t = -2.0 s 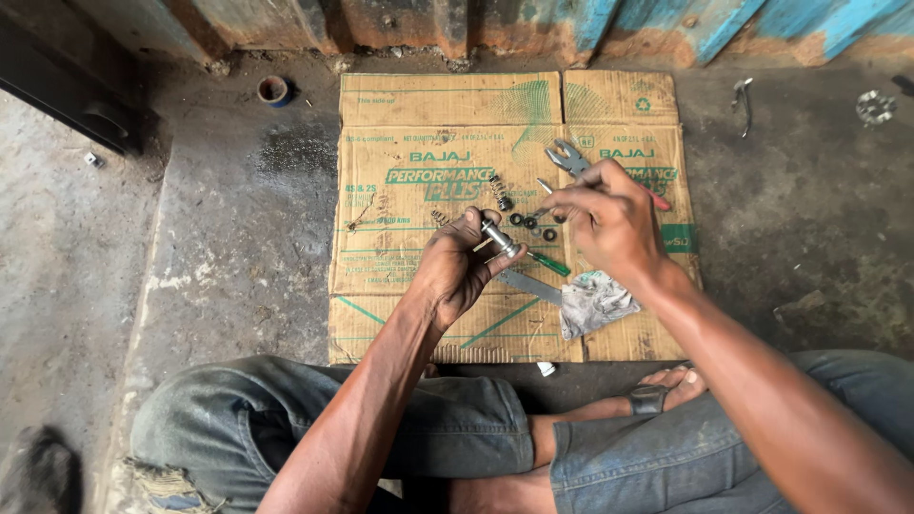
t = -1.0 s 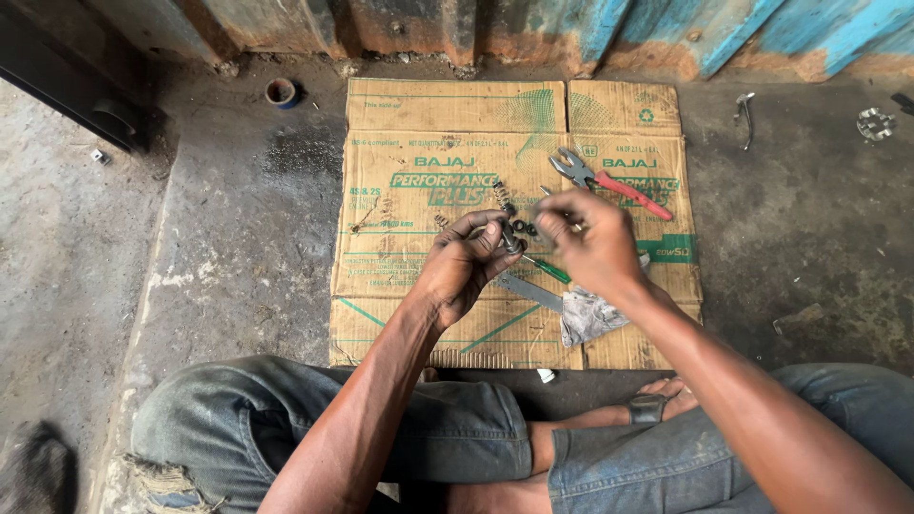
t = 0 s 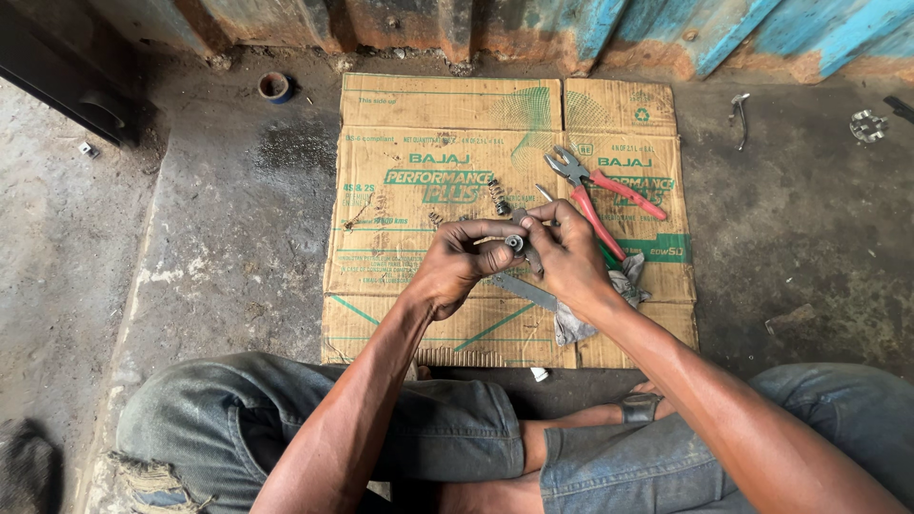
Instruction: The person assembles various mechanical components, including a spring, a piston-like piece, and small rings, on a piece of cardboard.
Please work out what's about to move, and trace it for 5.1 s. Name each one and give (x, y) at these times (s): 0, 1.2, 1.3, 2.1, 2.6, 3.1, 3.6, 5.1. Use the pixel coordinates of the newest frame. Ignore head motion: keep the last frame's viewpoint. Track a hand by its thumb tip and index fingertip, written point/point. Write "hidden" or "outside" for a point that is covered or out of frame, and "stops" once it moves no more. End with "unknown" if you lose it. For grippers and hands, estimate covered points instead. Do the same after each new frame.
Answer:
silver metal piston: (514, 243) (515, 246) (500, 231) (514, 244) (501, 227) (500, 225) (498, 231) (511, 241)
dark grey sandpaper piece: (530, 248) (517, 231) (514, 249) (519, 237) (516, 250) (525, 232) (526, 234) (518, 231)
left hand: (512, 252)/(520, 233) (508, 258)/(513, 244) (501, 252)/(508, 238) (508, 260)/(513, 245) (500, 247)/(505, 234) (500, 244)/(507, 225) (501, 247)/(510, 222) (483, 255)/(494, 238)
right hand: (525, 223)/(527, 224) (519, 223)/(516, 231) (518, 227)/(518, 236) (522, 217)/(521, 223) (517, 231)/(516, 239) (528, 214)/(523, 223) (527, 212)/(527, 217) (518, 223)/(517, 228)

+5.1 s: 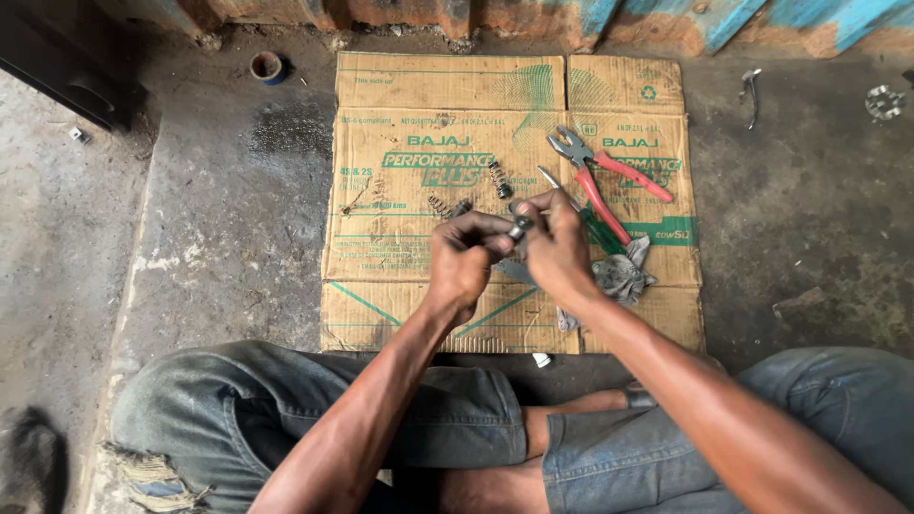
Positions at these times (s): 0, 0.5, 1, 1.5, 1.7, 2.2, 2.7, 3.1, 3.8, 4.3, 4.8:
silver metal piston: (518, 228) (509, 220) (512, 221) (506, 221) (508, 221) (509, 216) (504, 228) (498, 215) (521, 257) stops
dark grey sandpaper piece: (526, 218) (551, 211) (529, 233) (524, 236) (530, 229) (546, 212) (563, 193) (522, 228) (525, 240) hidden hidden
left hand: (490, 242)/(502, 225) (498, 226)/(506, 215) (496, 225)/(512, 219) (494, 225)/(505, 217) (495, 223)/(506, 217) (495, 220)/(506, 213) (493, 227)/(500, 216) (484, 213)/(500, 209) (510, 227)/(515, 238) (505, 229)/(514, 237) (498, 244)/(512, 244)
right hand: (526, 210)/(525, 215) (552, 193)/(555, 188) (541, 222)/(519, 219) (530, 225)/(514, 225) (535, 229)/(513, 234) (524, 229)/(504, 236) (560, 187)/(561, 184) (531, 204)/(523, 211) (528, 239)/(514, 239) (529, 243)/(501, 243) (530, 228)/(506, 235)

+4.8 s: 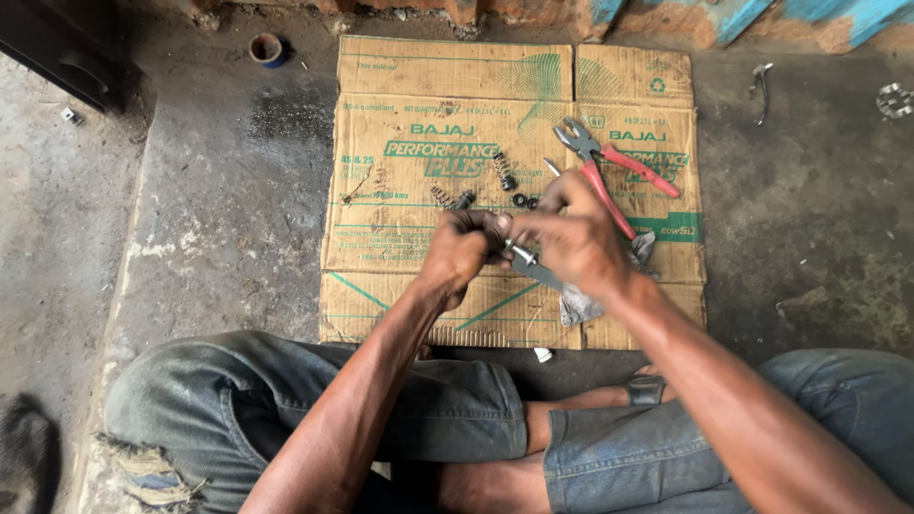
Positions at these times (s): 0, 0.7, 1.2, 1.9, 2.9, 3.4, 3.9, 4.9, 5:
silver metal piston: (520, 253) (513, 234) (528, 230) (526, 241) (527, 247) (523, 242) (518, 237) (521, 247) (520, 246)
dark grey sandpaper piece: hidden (560, 202) (539, 218) (531, 227) (531, 228) (517, 245) (571, 196) (525, 232) (525, 231)
left hand: (500, 237)/(514, 236) (495, 201)/(511, 215) (504, 217)/(519, 211) (505, 226)/(517, 219) (502, 232)/(516, 224) (504, 237)/(519, 225) (497, 218)/(515, 216) (502, 235)/(516, 228) (502, 239)/(517, 226)
right hand: (533, 221)/(509, 228) (566, 200)/(560, 191) (542, 214)/(532, 205) (545, 216)/(525, 218) (542, 215)/(523, 218) (550, 232)/(513, 233) (581, 189)/(576, 178) (542, 226)/(519, 221) (532, 240)/(506, 242)

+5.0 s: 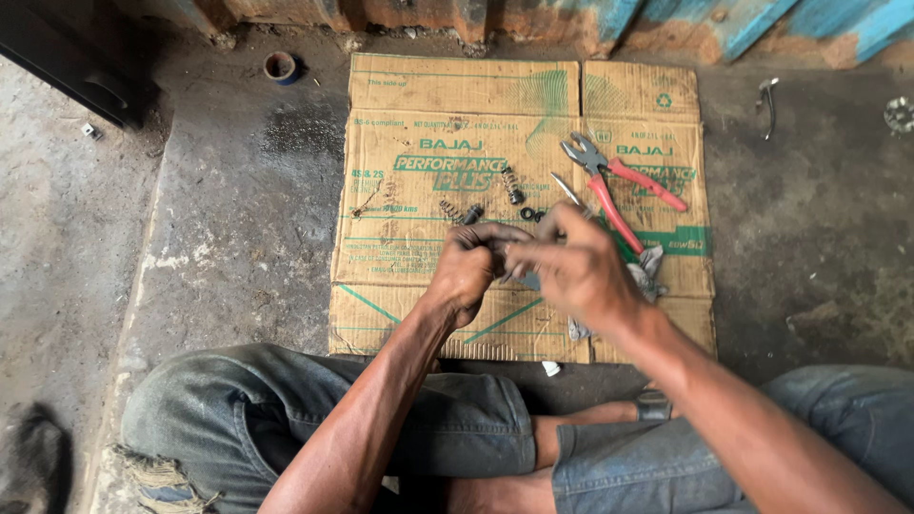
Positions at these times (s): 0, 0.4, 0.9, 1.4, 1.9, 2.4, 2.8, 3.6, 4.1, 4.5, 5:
silver metal piston: (528, 261) (526, 259) (523, 257) (510, 249) (525, 248) hidden hidden hidden hidden hidden hidden
dark grey sandpaper piece: (533, 247) (534, 242) (536, 237) (558, 230) (537, 243) (524, 240) (529, 247) (529, 254) (527, 260) (523, 259) (520, 251)
left hand: (510, 254)/(525, 242) (505, 249)/(521, 237) (507, 249)/(518, 237) (491, 216)/(510, 222) (534, 251)/(533, 227) (529, 255)/(518, 237) (519, 246)/(512, 242) (511, 221)/(506, 250) (520, 245)/(517, 249) (515, 260)/(509, 246) (521, 247)/(510, 246)
right hand: (540, 256)/(515, 259) (543, 246)/(517, 243) (554, 220)/(532, 222) (572, 212)/(561, 212) (541, 224)/(535, 217) (521, 230)/(513, 219) (532, 226)/(516, 225) (529, 240)/(528, 228) (534, 248)/(522, 236) (521, 250)/(517, 251) (520, 233)/(513, 236)

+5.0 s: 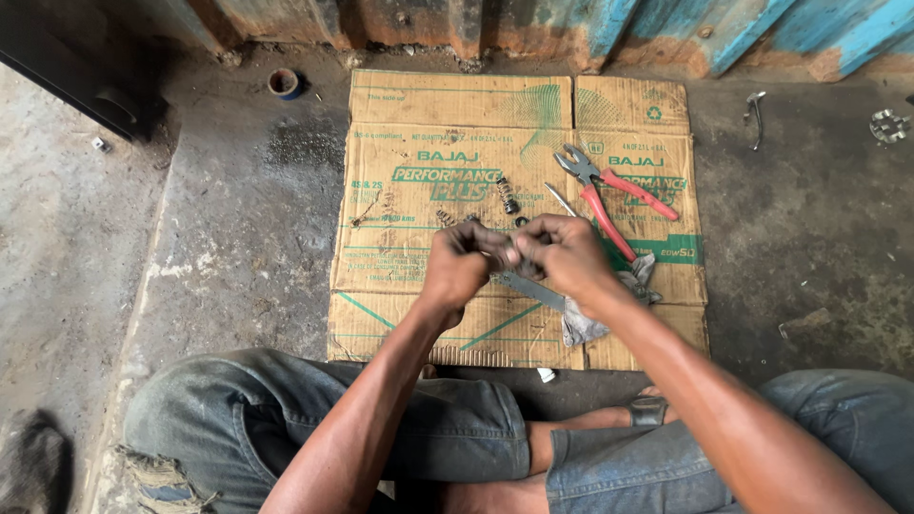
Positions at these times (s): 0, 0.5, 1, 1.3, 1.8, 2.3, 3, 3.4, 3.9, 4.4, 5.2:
silver metal piston: hidden hidden (481, 258) (487, 241) (478, 245) (501, 238) (521, 229) (519, 241) (515, 253) hidden hidden
dark grey sandpaper piece: (514, 254) (517, 249) (510, 262) (511, 260) (514, 257) (516, 253) (533, 255) (535, 259) (527, 252) (531, 253) (521, 273)
left hand: (515, 250)/(504, 249) (503, 236)/(504, 244) (468, 225)/(468, 206) (474, 227)/(470, 201) (471, 226)/(455, 198) (478, 213)/(490, 200) (505, 238)/(507, 229) (501, 263)/(509, 233) (507, 230)/(515, 265) (519, 246)/(508, 259) (510, 242)/(502, 261)
right hand: (514, 237)/(508, 240) (523, 232)/(514, 240) (503, 259)/(492, 253) (489, 266)/(481, 253) (492, 275)/(479, 261) (511, 242)/(501, 227) (533, 238)/(525, 226) (538, 244)/(532, 234) (535, 250)/(531, 243) (529, 258)/(533, 254) (517, 258)/(523, 252)

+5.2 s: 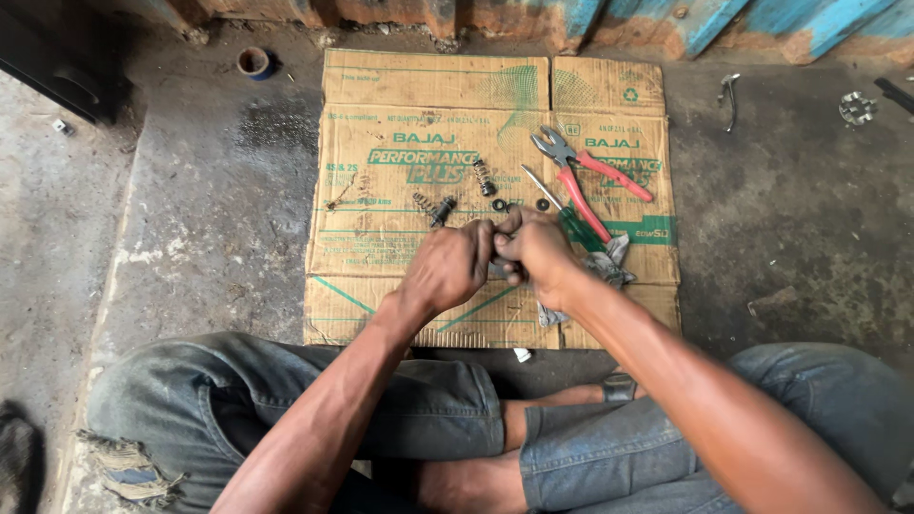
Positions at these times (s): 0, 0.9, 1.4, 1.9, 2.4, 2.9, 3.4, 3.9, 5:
right hand: (495, 242)/(501, 236) (507, 245)/(510, 243) (497, 246)/(505, 238) (501, 252)/(504, 242) (499, 251)/(508, 244) (505, 244)/(509, 236) (494, 257)/(505, 243) (525, 251)/(510, 251) (524, 242)/(510, 248)

